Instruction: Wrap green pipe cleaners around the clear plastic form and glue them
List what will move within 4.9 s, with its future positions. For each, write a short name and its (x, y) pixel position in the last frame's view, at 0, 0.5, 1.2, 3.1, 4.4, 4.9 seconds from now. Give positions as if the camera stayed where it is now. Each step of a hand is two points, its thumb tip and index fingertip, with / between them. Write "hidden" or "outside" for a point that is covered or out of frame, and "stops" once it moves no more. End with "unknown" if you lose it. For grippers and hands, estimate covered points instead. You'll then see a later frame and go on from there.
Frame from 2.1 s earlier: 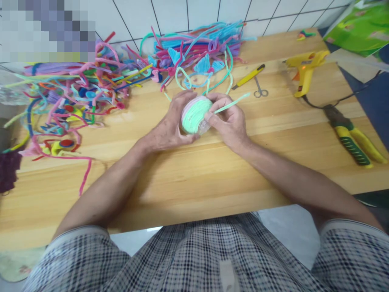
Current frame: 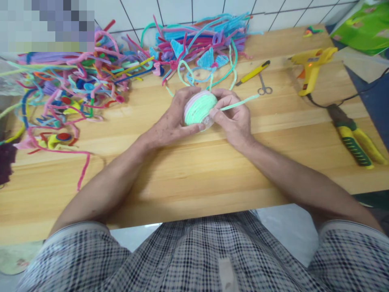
left hand: (203, 133)/(201, 91) (201, 138)/(201, 90) (202, 125)/(199, 92) (200, 129)/(202, 89) (200, 125)/(203, 93) (198, 113)/(196, 87)
right hand: (207, 111)/(211, 111) (204, 111)/(211, 111) (210, 111)/(212, 110) (208, 110)/(215, 111) (207, 112)/(214, 112) (202, 122)/(211, 94)

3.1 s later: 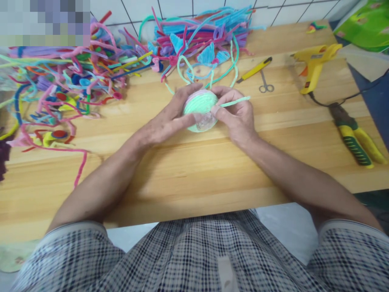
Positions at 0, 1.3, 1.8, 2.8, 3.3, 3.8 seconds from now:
clear plastic form wrapped in green pipe cleaners: (201, 110) (200, 111) (198, 105) (195, 103) (191, 101) (193, 101)
yellow hot glue gun: (315, 63) (315, 63) (315, 63) (315, 63) (315, 63) (310, 54)
left hand: (200, 127)/(203, 85) (200, 123)/(203, 90) (198, 110)/(196, 84) (194, 111)/(187, 83) (188, 103)/(187, 79) (190, 104)/(189, 80)
right hand: (208, 107)/(216, 109) (208, 109)/(215, 110) (203, 119)/(212, 90) (250, 66)/(245, 98) (313, 61)/(306, 76) (290, 60)/(293, 72)

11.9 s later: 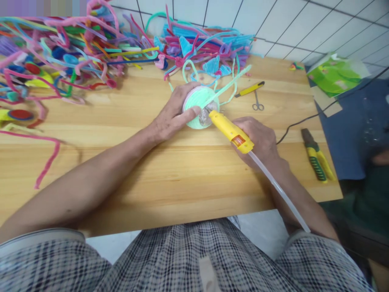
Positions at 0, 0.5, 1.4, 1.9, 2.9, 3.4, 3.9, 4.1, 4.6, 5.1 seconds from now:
yellow hot glue gun: (232, 132) (232, 133) (233, 132) (233, 133) (234, 133) (314, 89) (293, 102) stops
right hand: (230, 136)/(225, 130) (230, 136)/(227, 131) (230, 134)/(228, 132) (232, 134)/(227, 132) (232, 136)/(229, 134) (288, 95)/(289, 101) (274, 125)/(284, 130) (239, 133)/(237, 119) (209, 128)/(201, 103) (207, 129)/(199, 104)

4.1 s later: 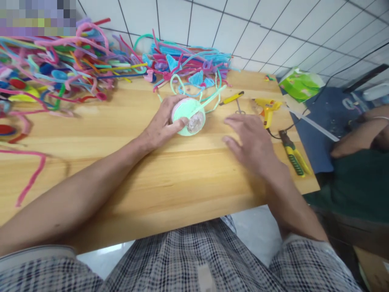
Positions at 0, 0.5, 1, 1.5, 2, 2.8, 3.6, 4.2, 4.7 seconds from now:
left hand: (187, 124)/(186, 99) (188, 124)/(189, 100) (188, 125)/(188, 99) (189, 126)/(189, 100) (188, 126)/(189, 100) (189, 130)/(189, 100) (190, 132)/(190, 100) (188, 135)/(189, 99) (187, 128)/(188, 97)
right hand: (224, 138)/(222, 125) (197, 135)/(189, 113) (195, 136)/(187, 114) (194, 138)/(185, 117) (194, 136)/(185, 117) (193, 139)/(189, 114) (192, 136)/(187, 117) (192, 135)/(186, 117) (194, 130)/(185, 116)

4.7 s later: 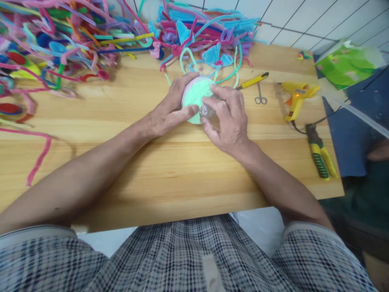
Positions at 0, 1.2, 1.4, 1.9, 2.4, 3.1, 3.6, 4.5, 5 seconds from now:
clear plastic form wrapped in green pipe cleaners: (199, 100) (200, 101) (200, 102) (200, 101) (201, 102) (201, 103) (199, 105) (198, 106) (199, 109)
left hand: (196, 114)/(199, 76) (197, 121)/(202, 77) (197, 117)/(202, 78) (197, 117)/(200, 78) (201, 115)/(203, 81) (202, 114)/(203, 83) (202, 109)/(198, 86) (199, 109)/(200, 84) (202, 113)/(202, 88)
right hand: (204, 118)/(194, 100) (204, 118)/(196, 104) (202, 119)/(196, 103) (201, 119)/(196, 103) (202, 119)/(198, 104) (201, 121)/(202, 100) (198, 124)/(201, 97) (202, 126)/(205, 101) (220, 110)/(206, 105)

